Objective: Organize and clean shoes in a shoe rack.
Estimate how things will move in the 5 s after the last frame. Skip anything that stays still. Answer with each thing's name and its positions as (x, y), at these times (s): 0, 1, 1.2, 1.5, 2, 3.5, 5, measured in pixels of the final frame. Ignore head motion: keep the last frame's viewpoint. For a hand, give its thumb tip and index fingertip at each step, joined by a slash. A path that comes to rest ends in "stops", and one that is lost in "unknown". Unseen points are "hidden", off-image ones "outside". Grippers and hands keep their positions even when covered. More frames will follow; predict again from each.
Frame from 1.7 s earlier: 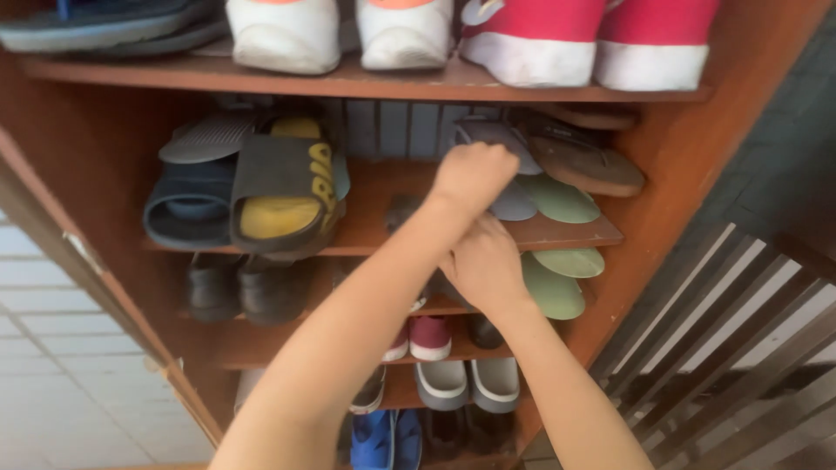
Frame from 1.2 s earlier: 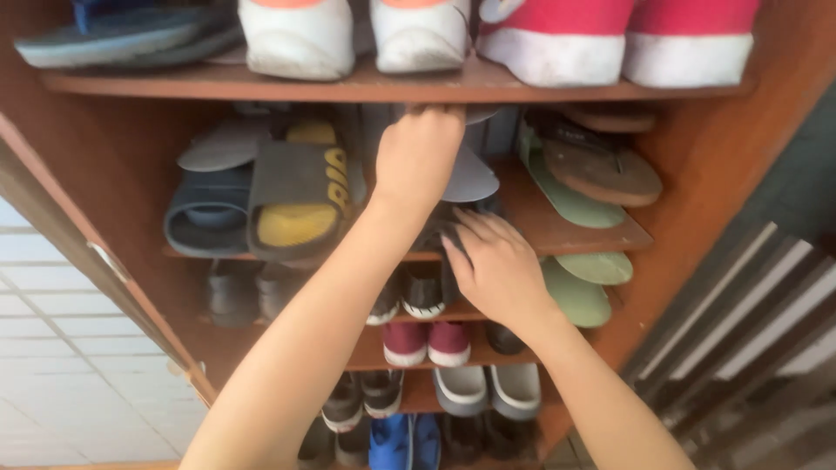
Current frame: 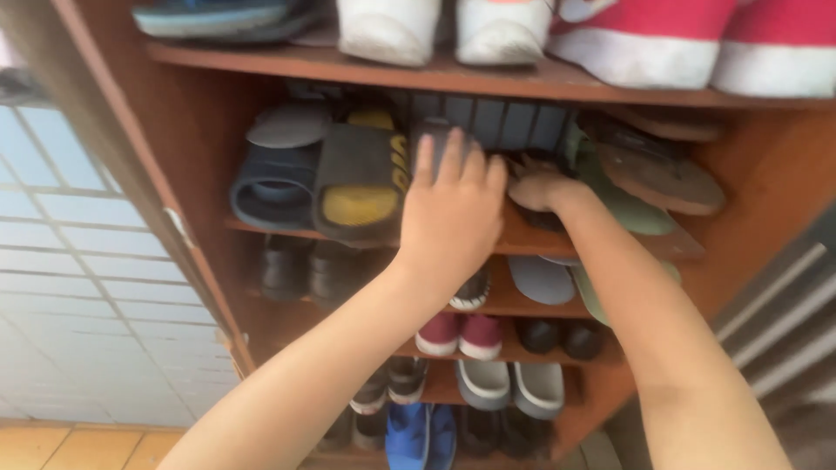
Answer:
dark cleaning cloth: (539, 189) (514, 234) (524, 233) (536, 240) hidden (619, 172) outside
lavender plastic shoe holder: (438, 150) (452, 165) stops
brown flip-flops on green holder: (647, 172) (629, 132) (625, 126) (607, 144) (607, 184) (669, 288) (684, 173)
left hand: (485, 198)/(490, 155) (556, 131)/(616, 80) (550, 151)/(607, 82) (526, 193)/(579, 108) (489, 221)/(537, 146) (488, 300)/(570, 255) (636, 169)/(717, 128)
right hand: (503, 181)/(504, 155) (499, 186)/(498, 167) (499, 181)/(500, 178) (512, 187)/(512, 174) (553, 197)/(546, 192) (590, 195)/(590, 176) outside/(725, 433)

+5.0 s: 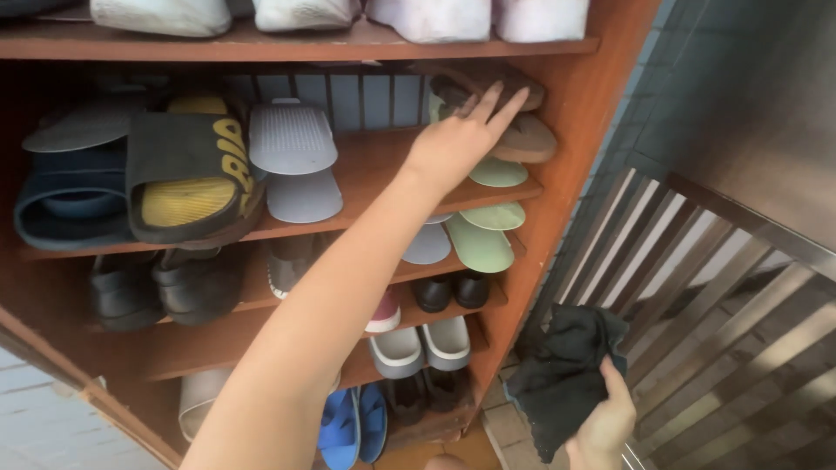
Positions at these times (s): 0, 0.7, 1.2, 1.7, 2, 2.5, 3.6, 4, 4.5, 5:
dark cleaning cloth: (568, 376) (345, 403) (315, 443) outside outside hidden outside hidden hidden hidden
brown flip-flops on green holder: (503, 128) (566, 73) stops
left hand: (472, 131)/(520, 85) outside/(344, 419) outside outside/(244, 466) outside unknown
right hand: (606, 361)/(585, 337) (403, 392)/(368, 383) (356, 427)/(321, 426) unknown

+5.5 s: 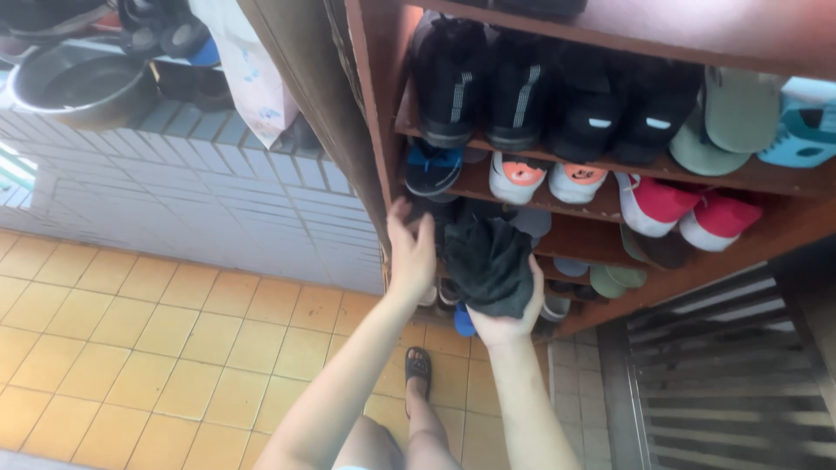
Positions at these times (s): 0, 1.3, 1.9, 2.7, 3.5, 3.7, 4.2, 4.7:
dark cleaning cloth: (489, 264) (484, 293) (481, 295) (441, 177) (470, 284) (483, 285) (473, 249) (525, 264)
blue and black flip-flops: (432, 168) (426, 201) (415, 208) (366, 316) (391, 292) (405, 242) (434, 165) (458, 164)
left hand: (430, 221)/(412, 203) (399, 238)/(400, 227) (393, 251)/(408, 206) (331, 387)/(355, 328) (348, 363)/(381, 306) (384, 305)/(398, 248) (416, 172)/(422, 167) (445, 203)/(418, 191)
right hand: (532, 259)/(501, 233) (521, 282)/(493, 260) (515, 284)/(492, 264) (432, 201)/(443, 175) (490, 276)/(488, 275) (498, 286)/(490, 282) (492, 250)/(484, 243) (532, 242)/(564, 222)

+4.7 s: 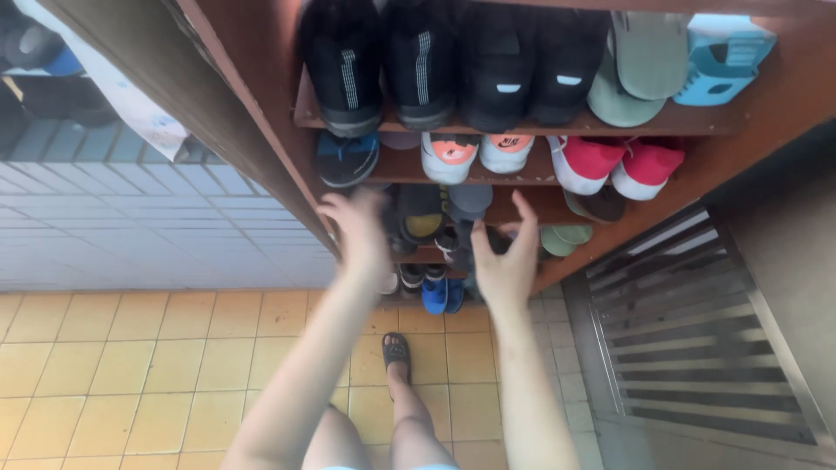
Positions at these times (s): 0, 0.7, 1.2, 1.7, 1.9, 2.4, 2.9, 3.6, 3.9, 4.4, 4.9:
dark cleaning cloth: (475, 251) (496, 215) (539, 236) (534, 251) (535, 266) (550, 245) (529, 160) (489, 199) (492, 174) (510, 188) (445, 154)
olive sneakers with orange and white heels: (477, 154) (487, 158) (495, 187) (491, 175) (495, 171) (497, 188) (439, 287) (422, 258) (434, 272) (444, 283) (437, 283)
left hand: (379, 194)/(349, 183) (479, 181)/(430, 131) (483, 212)/(455, 165) (516, 231)/(523, 177) (515, 220)/(521, 169) (523, 223)/(506, 199) (468, 337)/(426, 335) (451, 311)/(413, 308) (460, 322)/(423, 312) (464, 339)/(426, 325) (452, 375)/(412, 358)
right hand: (479, 225)/(511, 197) (503, 160)/(543, 126) (520, 214)/(547, 192) (519, 217)/(545, 192) (530, 222)/(556, 189) (576, 240)/(564, 219) (525, 192)/(532, 156) (471, 152)/(480, 126) (488, 119)/(504, 90) (512, 138)/(524, 122) (465, 157)/(450, 149)

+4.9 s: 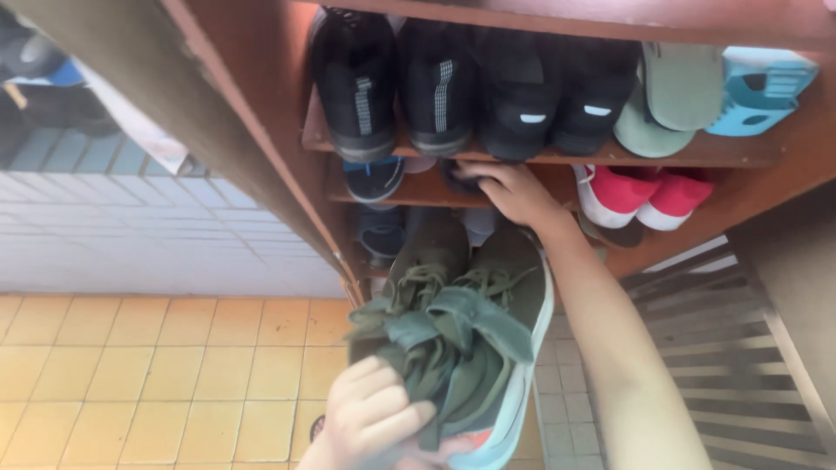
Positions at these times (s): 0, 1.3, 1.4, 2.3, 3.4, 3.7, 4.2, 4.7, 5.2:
dark cleaning cloth: (464, 176) (529, 351) (544, 326) (541, 278) (709, 295) (664, 190) (673, 196) (681, 200) (562, 204)
olive sneakers with orange and white heels: (457, 333) (513, 222) (508, 216) (519, 199) (498, 213) stops
red sneakers with white soles: (643, 197) (643, 197) (643, 197) (643, 197) (679, 266) (640, 352) (599, 341) (620, 333) (629, 365)
left hand: (468, 428)/(425, 408) (545, 260)/(522, 229) (545, 259)/(524, 222) (552, 216)/(542, 203) (690, 325)/(648, 290) (661, 427)/(613, 394) (612, 410)/(569, 379) (625, 408)/(582, 375) (581, 442)/(584, 423)
right hand: (485, 181)/(469, 171) (505, 281)/(576, 216) (508, 275)/(564, 197) (540, 243)/(591, 212) (737, 292)/(701, 272) (654, 199)/(657, 195) (570, 161)/(574, 162) (616, 179)/(626, 164) (585, 215)/(579, 197)

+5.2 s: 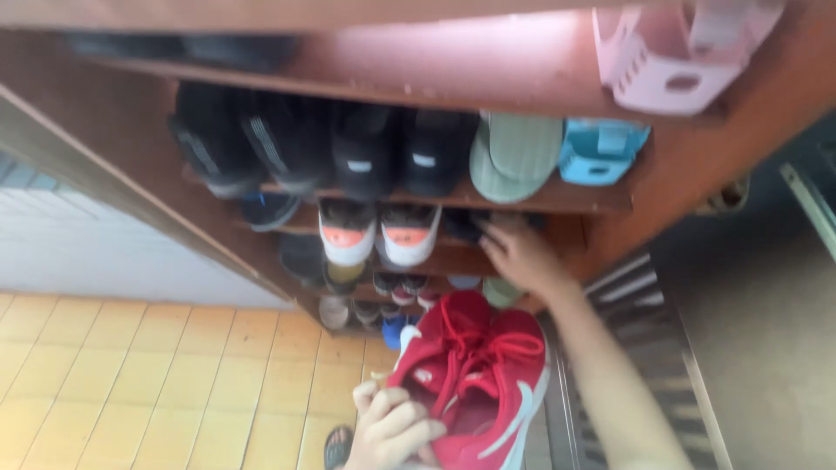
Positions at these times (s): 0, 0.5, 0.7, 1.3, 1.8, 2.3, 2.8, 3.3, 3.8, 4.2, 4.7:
dark cleaning cloth: (468, 226) (558, 245) (592, 345) (557, 401) (593, 304) (591, 310) (601, 355) (604, 294) (564, 304) (570, 307) (606, 302)
red sneakers with white soles: (470, 379) (510, 384) (537, 364) (554, 263) (591, 326) stops
light blue plastic shoe holder: (601, 151) (601, 151) (601, 151) (601, 151) (601, 151) (612, 168) (621, 253) (555, 170) (521, 52) (516, 60) (516, 60)
left hand: (436, 450)/(436, 431) outside/(468, 439) (549, 428)/(508, 400) (552, 259)/(535, 228) (596, 228)/(613, 190) (593, 213)/(596, 193) (580, 388)/(582, 375) (538, 312)/(532, 314) (507, 145)/(529, 96) (524, 228)/(552, 166) (491, 224)/(547, 201)
right hand: (486, 237)/(485, 220) (560, 285)/(559, 269) (584, 346)/(577, 332) (595, 387)/(582, 367) (644, 302)/(615, 271) (651, 308)/(621, 277) (657, 333)/(632, 302) (667, 292)/(645, 233) (624, 296)/(606, 254) (626, 299)/(609, 257) (646, 300)/(621, 266)

